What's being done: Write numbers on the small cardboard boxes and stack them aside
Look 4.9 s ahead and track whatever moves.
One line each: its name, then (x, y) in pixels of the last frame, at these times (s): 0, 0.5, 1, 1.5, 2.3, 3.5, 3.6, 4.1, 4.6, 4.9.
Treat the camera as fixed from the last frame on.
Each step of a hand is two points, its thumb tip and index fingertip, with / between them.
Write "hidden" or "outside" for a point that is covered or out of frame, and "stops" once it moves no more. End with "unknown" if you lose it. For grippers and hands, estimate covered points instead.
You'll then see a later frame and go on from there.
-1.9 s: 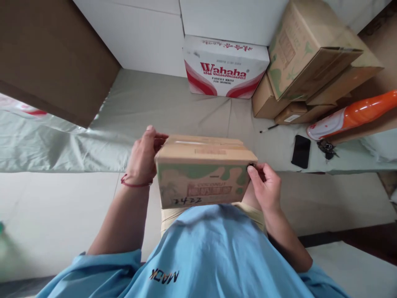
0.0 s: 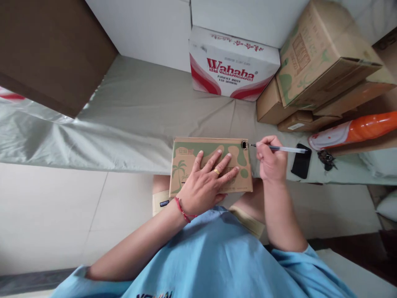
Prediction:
pen with black grip: (279, 148) (266, 144) (263, 143) (264, 144) (268, 144) (263, 144) (262, 143) (268, 150) (273, 144) (273, 144)
right hand: (258, 141)/(262, 144) (252, 140)/(250, 143) (250, 140)/(248, 143) (255, 142)/(252, 147) (259, 142)/(255, 144) (251, 138)/(249, 142) (252, 138)/(249, 142) (270, 152)/(269, 146) (296, 158)/(315, 163) (289, 161)/(306, 166)

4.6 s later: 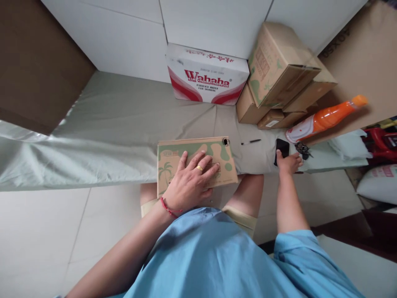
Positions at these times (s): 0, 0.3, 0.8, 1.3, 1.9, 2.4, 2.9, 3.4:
black smartphone: (282, 151) (281, 150) (270, 163) (231, 166) (228, 165) (229, 165) (283, 157) (288, 156)
right hand: (277, 152)/(294, 154) (272, 155)/(287, 158) (261, 168)/(274, 167) (224, 179)/(243, 162) (220, 178)/(240, 161) (220, 179)/(242, 161) (273, 159)/(286, 159) (268, 155)/(273, 153)

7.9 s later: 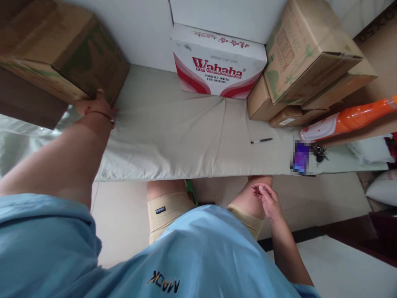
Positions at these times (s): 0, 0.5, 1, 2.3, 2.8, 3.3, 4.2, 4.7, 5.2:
green-printed cardboard box: (65, 54) (62, 53) (57, 53) stops
green-printed cardboard box: (308, 52) (308, 52) (308, 52) (313, 132) (255, 169) (248, 182) (228, 181) (243, 176) (233, 170)
right hand: (260, 186)/(255, 186) (260, 186)/(256, 185) (326, 80)/outside (386, 165)/(342, 144) (293, 179)/(280, 169) (290, 193)/(281, 169) (273, 185)/(275, 169) unknown

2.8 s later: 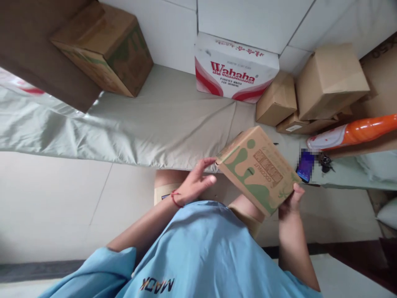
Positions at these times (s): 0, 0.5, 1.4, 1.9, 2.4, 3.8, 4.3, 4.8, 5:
green-printed cardboard box: (257, 170) (250, 179) (231, 175) (245, 172) (236, 165) (227, 165) (231, 172) (207, 143) (227, 135)
left hand: (214, 177)/(214, 161) (220, 179)/(214, 167) (187, 164)/(186, 164) (189, 174)/(192, 164) (177, 167)/(186, 153) (163, 166)/(182, 162) (223, 227)/(231, 188) (236, 190)/(227, 172) (232, 180)/(238, 166)
right hand: (295, 182)/(282, 173) (290, 193)/(283, 172) (274, 182)/(277, 168) unknown

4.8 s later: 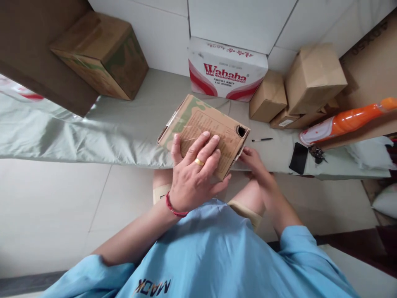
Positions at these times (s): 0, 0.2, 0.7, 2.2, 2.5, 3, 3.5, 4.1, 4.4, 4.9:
green-printed cardboard box: (205, 137) (223, 129) (227, 130) (228, 126) stops
pen with black grip: (265, 139) (266, 140) (269, 142) (291, 136) (297, 134) (291, 138) (292, 138) (266, 147) stops
left hand: (233, 179)/(225, 162) (229, 170)/(235, 156) (242, 156)/(246, 152) (245, 155)/(251, 145) (244, 154)/(251, 146) (245, 153)/(249, 146) (245, 154)/(249, 146) (243, 154)/(246, 148) stops

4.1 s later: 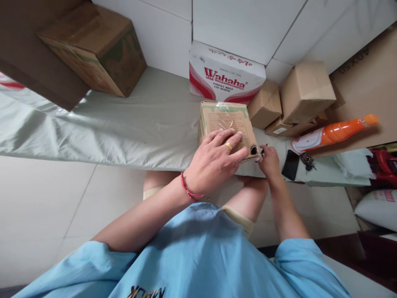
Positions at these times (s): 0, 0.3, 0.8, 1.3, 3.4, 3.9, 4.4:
green-printed cardboard box: (226, 132) (227, 132) (228, 132) (227, 133) (232, 138) (224, 142) (184, 130)
left hand: (241, 159)/(244, 154) (241, 159)/(243, 152) (240, 161)/(243, 152) (238, 161)/(243, 153) (228, 160)/(227, 138) (210, 123)/(212, 133) (139, 146)/(152, 147)
right hand: (262, 154)/(260, 146) (268, 158)/(279, 149) (280, 167)/(295, 171) unknown

